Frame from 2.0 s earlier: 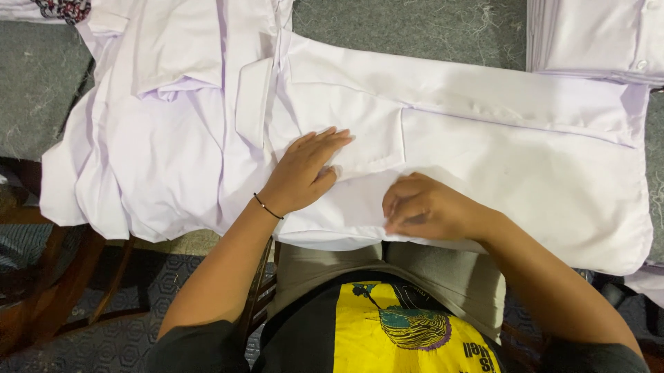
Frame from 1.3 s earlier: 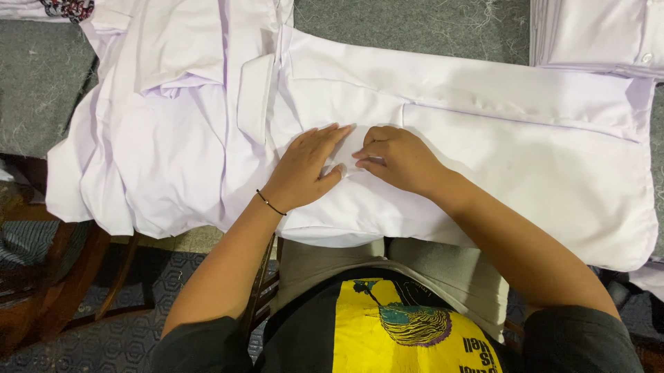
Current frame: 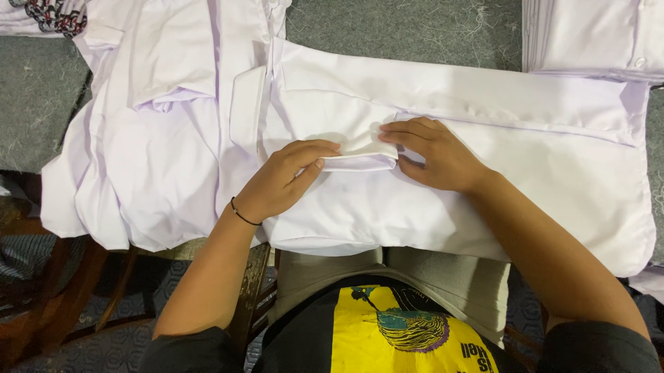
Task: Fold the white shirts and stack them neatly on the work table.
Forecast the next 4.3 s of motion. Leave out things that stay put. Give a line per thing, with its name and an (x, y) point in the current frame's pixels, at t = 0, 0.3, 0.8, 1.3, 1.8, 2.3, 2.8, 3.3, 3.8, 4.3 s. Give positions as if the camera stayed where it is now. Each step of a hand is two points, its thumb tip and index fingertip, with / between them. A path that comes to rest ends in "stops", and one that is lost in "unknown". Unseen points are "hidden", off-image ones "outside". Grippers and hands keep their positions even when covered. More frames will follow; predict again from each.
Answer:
white short-sleeved shirt: (444, 155) (447, 156) (449, 159) (449, 159) (449, 160) (453, 163) (456, 164) (457, 166) (452, 134) (444, 132)
left hand: (320, 160)/(340, 155) (331, 203)/(341, 167) (306, 122)/(302, 121) (305, 110)/(296, 101) (356, 116)/(353, 84) (318, 118)/(310, 84) (266, 226)/(289, 202) (253, 200)/(281, 191) (251, 148)/(267, 130) (259, 156)/(270, 148)
right hand: (398, 156)/(381, 137) (399, 156)/(385, 145) (402, 134)/(401, 117) (396, 113)/(397, 99) (358, 145)/(363, 103) (448, 152)/(465, 107) (516, 271)/(528, 210) (644, 271)/(634, 245) outside (637, 172)/(645, 177)

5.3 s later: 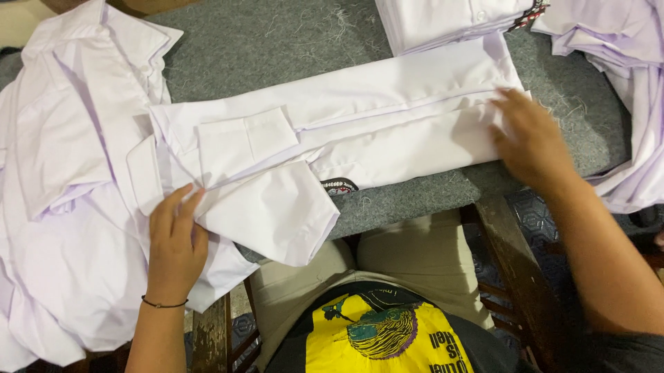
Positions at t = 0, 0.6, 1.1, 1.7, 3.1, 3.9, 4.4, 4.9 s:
white short-sleeved shirt: (337, 135) (339, 129) (334, 127) (325, 123) (321, 122) (334, 125) (335, 127) (340, 130)
left hand: (189, 221)/(202, 193) (207, 218)/(209, 192) (192, 192)/(190, 176) (189, 213)/(202, 187) (220, 207)/(208, 190) (182, 180)/(155, 155) (255, 183)/(237, 146) (257, 185)/(233, 147)
right hand: (492, 123)/(491, 97) (392, 166)/(375, 148) (279, 128)/(285, 130) (318, 180)/(288, 196) (320, 176)/(287, 177) (296, 120)/(305, 122) (274, 181)/(258, 157) (246, 86)/(264, 85)

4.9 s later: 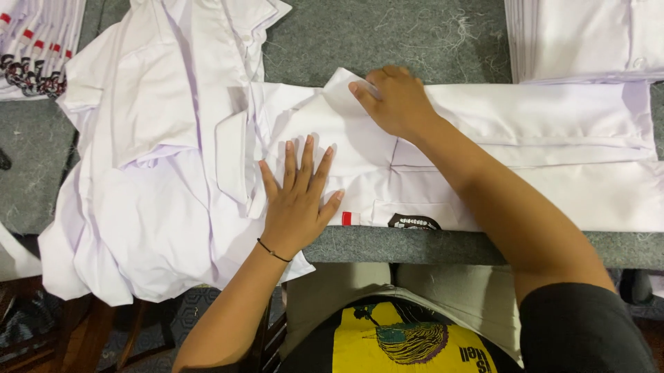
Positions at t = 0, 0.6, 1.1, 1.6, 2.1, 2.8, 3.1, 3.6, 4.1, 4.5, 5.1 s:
white short-sleeved shirt: (444, 157) (444, 157) (446, 159) (449, 159) (448, 159) (446, 160) (447, 156) (439, 154) (442, 159) (442, 158) (445, 182)
left hand: (342, 193)/(330, 150) (340, 196)/(329, 155) (314, 182)/(317, 146) (261, 116)/(310, 126) (300, 146)/(288, 125) (335, 160)/(329, 124) (334, 157)/(322, 121) (335, 158)/(327, 124) (269, 190)/(234, 155) (274, 202)/(238, 168) (273, 232)/(248, 200)
right hand: (355, 87)/(368, 87) (360, 79)/(376, 76) (365, 73)/(372, 75) (332, 176)/(336, 175) (326, 202)/(328, 201) (351, 194)/(343, 152) (430, 180)/(429, 138) (648, 149)/outside (651, 138)/outside (649, 135)/outside (661, 160)/outside

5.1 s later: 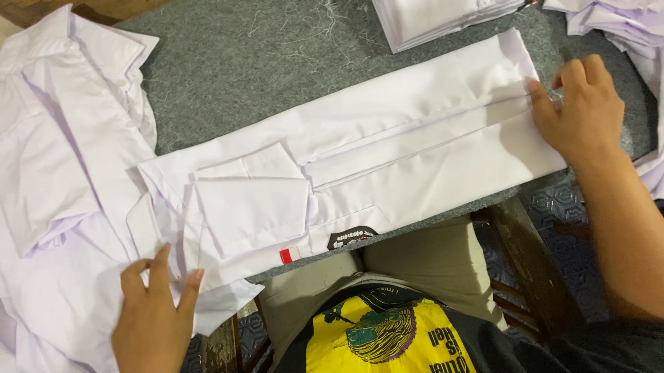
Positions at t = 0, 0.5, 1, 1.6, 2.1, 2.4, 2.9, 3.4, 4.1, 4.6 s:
left hand: (194, 272)/(163, 247) (255, 183)/(237, 190) (248, 177)/(225, 189) (318, 206)/(313, 168) (325, 209)/(309, 171) (325, 213)/(313, 172) (194, 191)/(170, 166) (202, 194)/(181, 170) (207, 198)/(194, 176) (208, 197)/(196, 176)
right hand: (532, 85)/(561, 87) (523, 89)/(551, 107) (518, 84)/(544, 102) (329, 251)/(319, 202) (451, 163)/(454, 115) (521, 123)/(517, 88) (521, 76)/(531, 71) (531, 80)/(542, 86) (363, 132)/(356, 97) (316, 152)/(309, 111)

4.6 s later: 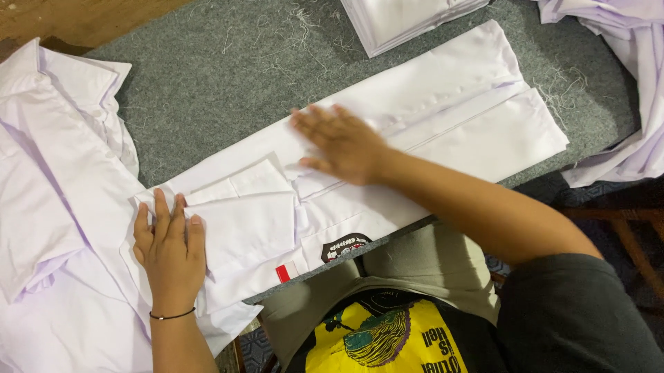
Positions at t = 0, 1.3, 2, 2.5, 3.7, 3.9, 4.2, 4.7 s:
white short-sleeved shirt: (338, 176) (337, 178) (341, 177) (339, 178) (335, 188) (304, 205) (302, 199) (308, 198)
left hand: (195, 220)/(181, 199) (193, 223)/(175, 197) (288, 221)/(269, 182) (287, 219)/(268, 183) (330, 217)/(322, 175) (370, 190)/(356, 145) (375, 136)/(355, 114) (397, 99)/(390, 65)
right hand: (301, 163)/(290, 122) (511, 84)/(503, 52) (504, 74)/(527, 94) (506, 66)/(522, 64) (475, 76)/(491, 72) (429, 128)/(425, 110) (389, 168)/(382, 157) (412, 203)/(410, 172)

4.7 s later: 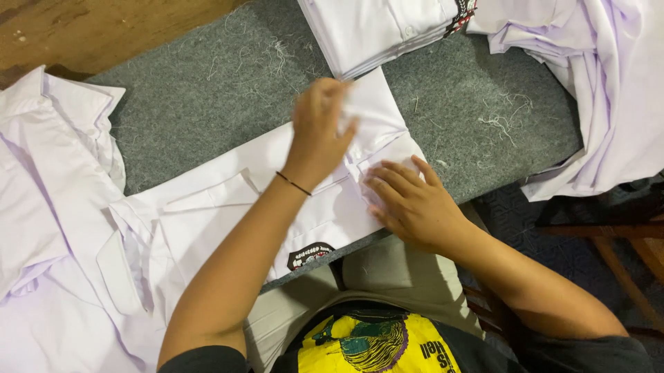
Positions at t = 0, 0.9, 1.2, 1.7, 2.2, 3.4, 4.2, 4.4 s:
left hand: (357, 117)/(348, 87) (380, 159)/(383, 147) (365, 148)/(375, 143) (375, 152)/(370, 150) (371, 150)/(369, 143) (370, 217)/(381, 201) (383, 124)/(383, 99) (381, 127)/(378, 100)
right hand: (369, 210)/(367, 181) (398, 158)/(393, 146) (397, 159)/(388, 146) (400, 148)/(392, 139) (401, 139)/(396, 130) (389, 142)/(390, 119) (382, 150)/(378, 132) (384, 152)/(381, 133)

